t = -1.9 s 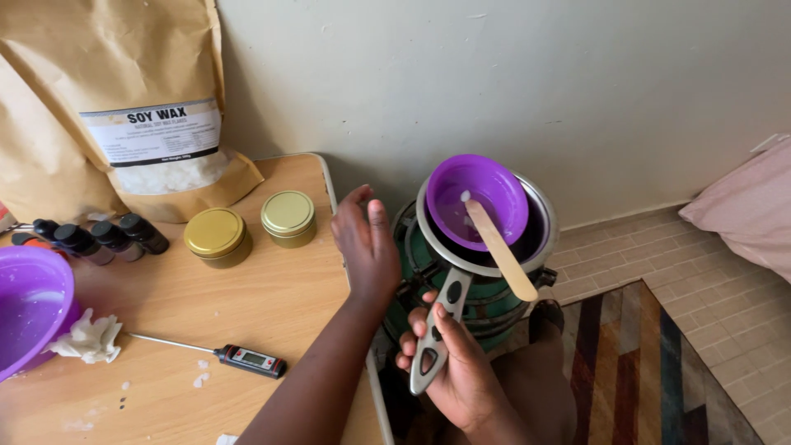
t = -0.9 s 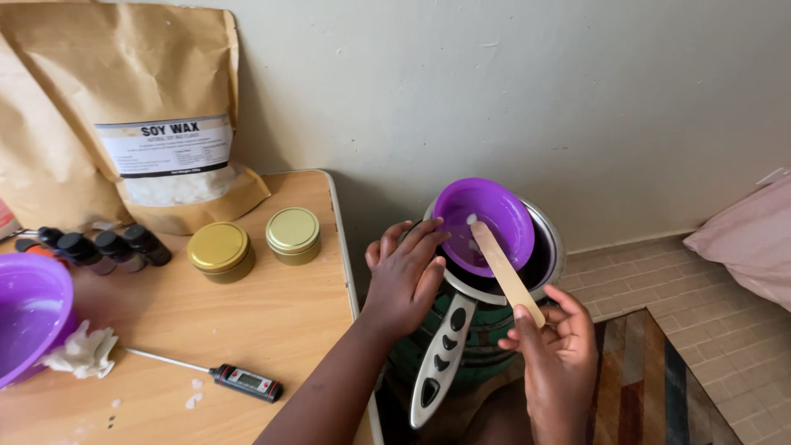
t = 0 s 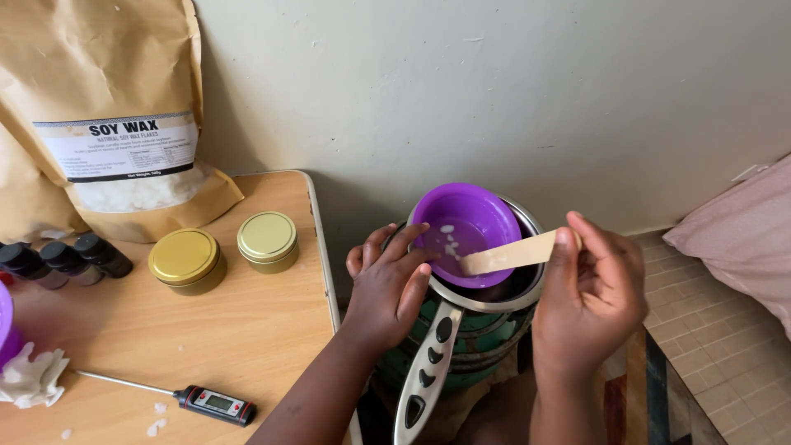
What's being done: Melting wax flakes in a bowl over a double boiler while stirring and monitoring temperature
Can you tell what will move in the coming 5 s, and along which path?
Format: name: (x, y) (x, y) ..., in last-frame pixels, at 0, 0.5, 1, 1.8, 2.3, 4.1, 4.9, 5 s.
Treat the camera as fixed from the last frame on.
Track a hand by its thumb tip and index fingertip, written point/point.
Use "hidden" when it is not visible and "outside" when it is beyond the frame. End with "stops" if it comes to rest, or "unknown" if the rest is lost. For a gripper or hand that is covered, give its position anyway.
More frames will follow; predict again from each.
wooden stirring stick: (519, 253) (524, 271) (510, 268) (513, 269) (506, 271) (518, 259) (535, 286) (536, 285)
small purple bowl of melted wax: (466, 235) (467, 236) (467, 241) (468, 244) (467, 245) stops
left hand: (425, 267)/(438, 257) (424, 267)/(436, 267) (425, 267)/(438, 266) (423, 267)/(432, 276) (423, 266)/(432, 275) (424, 270)/(435, 267) (422, 271)/(429, 278) (422, 270)/(430, 279)
right hand: (566, 229)/(579, 216) (549, 255)/(544, 244) (547, 265)/(544, 249) (551, 273)/(545, 268) (544, 271)/(537, 270) (571, 283)/(549, 256) (577, 293)/(561, 300) (571, 289)/(561, 293)

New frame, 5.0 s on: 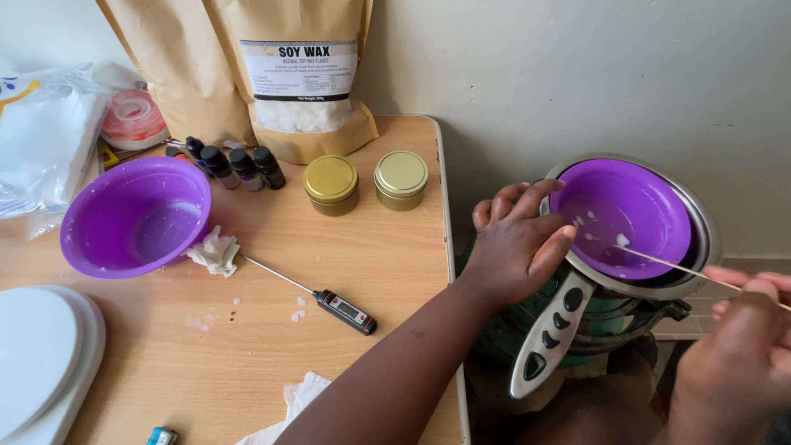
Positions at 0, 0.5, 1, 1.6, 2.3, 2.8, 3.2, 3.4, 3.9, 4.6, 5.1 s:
wooden stirring stick: (702, 276) (702, 274) (691, 262) (664, 258) (696, 260) (678, 260) (675, 245) (675, 264) (728, 258) (691, 268) (706, 264)
left hand: (567, 232)/(567, 246) (566, 233)/(564, 248) (566, 233)/(565, 246) (566, 233)/(565, 247) (567, 233)/(561, 251) (566, 232)/(561, 250) (567, 231)/(560, 251) (566, 232)/(566, 247) (534, 200)/(532, 185) (569, 233)/(560, 254) (569, 234)/(564, 252)
right hand: (757, 288)/(740, 290) (742, 279)/(740, 274) (725, 275)/(731, 269) (708, 272)/(715, 265) (727, 277)/(737, 269) (711, 269)/(719, 266) (708, 265)/(722, 254) (728, 279)/(736, 275) outside (752, 264)/(755, 272) (761, 278)/(772, 281)

